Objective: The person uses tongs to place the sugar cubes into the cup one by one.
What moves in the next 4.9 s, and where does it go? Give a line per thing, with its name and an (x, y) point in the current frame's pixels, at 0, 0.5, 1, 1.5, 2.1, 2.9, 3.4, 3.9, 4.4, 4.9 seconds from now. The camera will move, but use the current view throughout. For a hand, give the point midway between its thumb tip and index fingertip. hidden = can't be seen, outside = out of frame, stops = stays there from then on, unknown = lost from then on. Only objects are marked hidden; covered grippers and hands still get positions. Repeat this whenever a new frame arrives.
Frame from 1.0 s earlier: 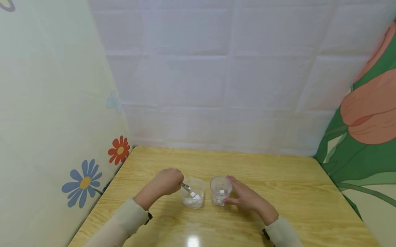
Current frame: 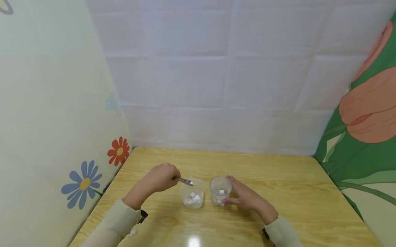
metal tongs: (184, 181) (188, 179) (194, 178) (201, 179) (207, 181) (212, 185) (214, 186) stops
white sugar cube: (191, 183) (198, 181) (204, 180) (211, 181) (217, 183) (221, 188) (222, 189) stops
left hand: (178, 184) (184, 183) (191, 182) (197, 182) (204, 184) (209, 187) (211, 187) stops

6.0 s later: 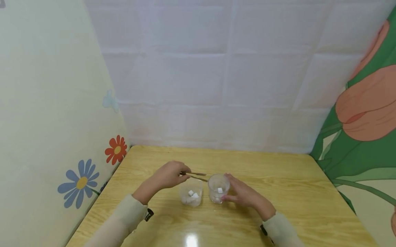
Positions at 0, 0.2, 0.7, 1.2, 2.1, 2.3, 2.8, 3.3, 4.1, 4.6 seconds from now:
metal tongs: (194, 176) (189, 177) (183, 180) (183, 187) stops
left hand: (192, 178) (187, 179) (180, 182) (178, 188) stops

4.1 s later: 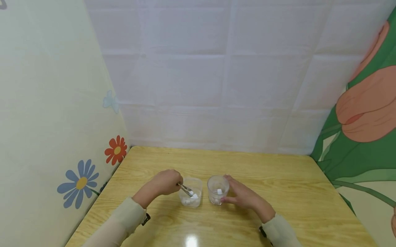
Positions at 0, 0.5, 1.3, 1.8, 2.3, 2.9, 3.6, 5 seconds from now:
metal tongs: (184, 189) (184, 186) (183, 183) (184, 180) (186, 180) (189, 177) (193, 175) (207, 181)
white sugar cube: (191, 193) (191, 190) (191, 186) (193, 183) (195, 182) (199, 178) (204, 177) (217, 184)
left hand: (181, 190) (180, 188) (178, 186) (180, 184) (182, 183) (186, 180) (190, 178) (204, 183)

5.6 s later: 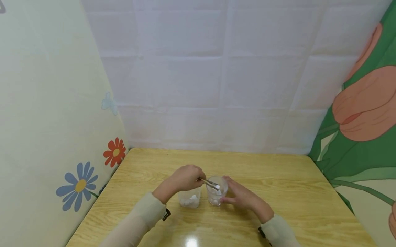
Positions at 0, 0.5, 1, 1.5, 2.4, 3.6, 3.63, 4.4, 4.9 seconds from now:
metal tongs: (209, 183) (210, 185) (210, 185) (211, 187) (208, 181) (185, 182) (185, 183) (185, 189) (186, 190)
left hand: (206, 185) (207, 187) (207, 188) (208, 188) (205, 183) (181, 184) (181, 184) (181, 190) (182, 192)

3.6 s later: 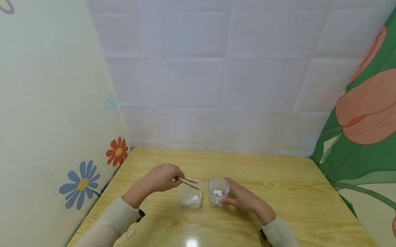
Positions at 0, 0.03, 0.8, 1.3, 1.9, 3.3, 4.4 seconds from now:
metal tongs: (187, 183) (187, 183) (188, 189) (188, 190) (189, 192) (187, 187) (187, 177)
white sugar cube: (196, 198) (196, 198) (196, 198) (196, 198) (196, 197) (195, 191) (196, 182)
left hand: (183, 184) (183, 184) (183, 190) (184, 192) (185, 193) (183, 189) (182, 180)

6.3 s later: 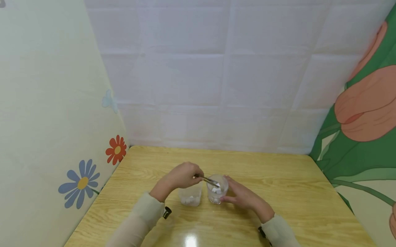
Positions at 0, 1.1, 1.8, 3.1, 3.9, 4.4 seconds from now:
metal tongs: (209, 180) (213, 184) (214, 184) (196, 173) (186, 177) (185, 186)
left hand: (204, 182) (210, 185) (210, 186) (194, 175) (182, 180) (180, 187)

